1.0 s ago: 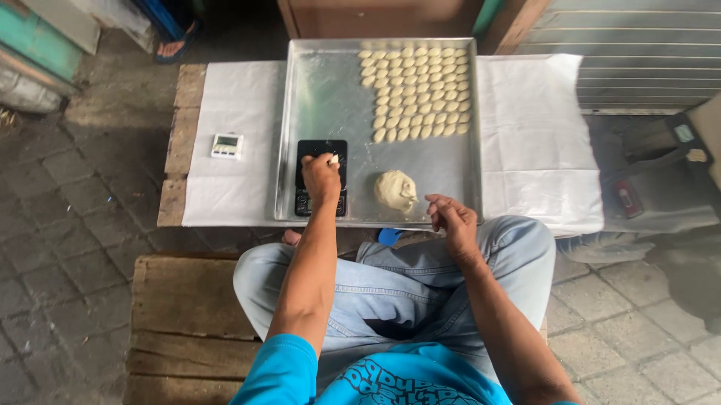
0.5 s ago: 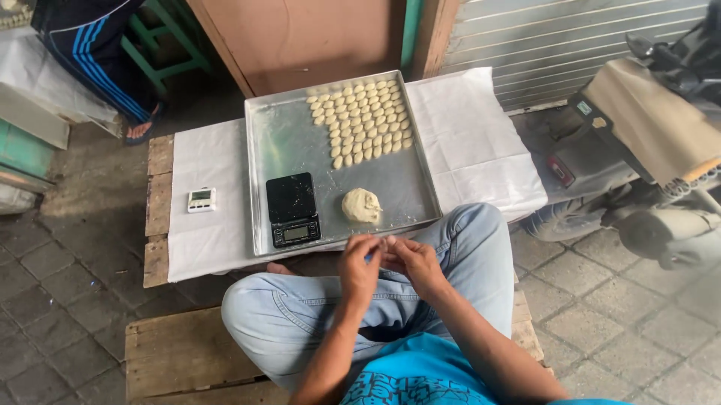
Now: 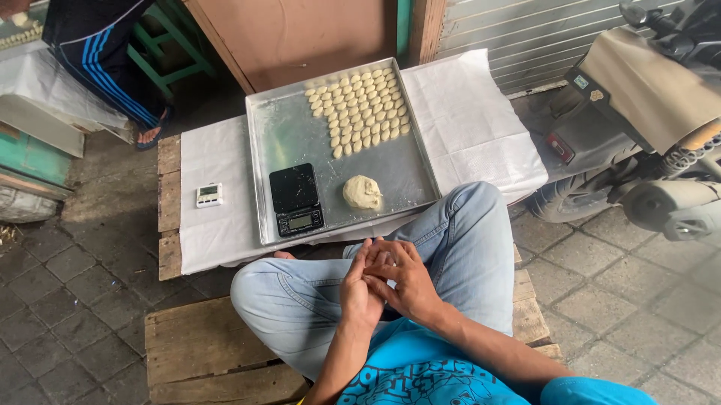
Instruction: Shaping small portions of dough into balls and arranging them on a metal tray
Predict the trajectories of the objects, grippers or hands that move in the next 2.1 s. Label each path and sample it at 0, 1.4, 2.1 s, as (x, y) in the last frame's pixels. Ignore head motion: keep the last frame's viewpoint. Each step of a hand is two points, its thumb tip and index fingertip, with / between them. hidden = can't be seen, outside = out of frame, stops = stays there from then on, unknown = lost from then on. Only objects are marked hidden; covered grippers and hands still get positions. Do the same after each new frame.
left hand: (361, 252)/(369, 238) (362, 254)/(386, 214) (387, 302)/(374, 270)
right hand: (363, 277)/(360, 268) (369, 321)/(342, 267) (381, 284)/(363, 227)

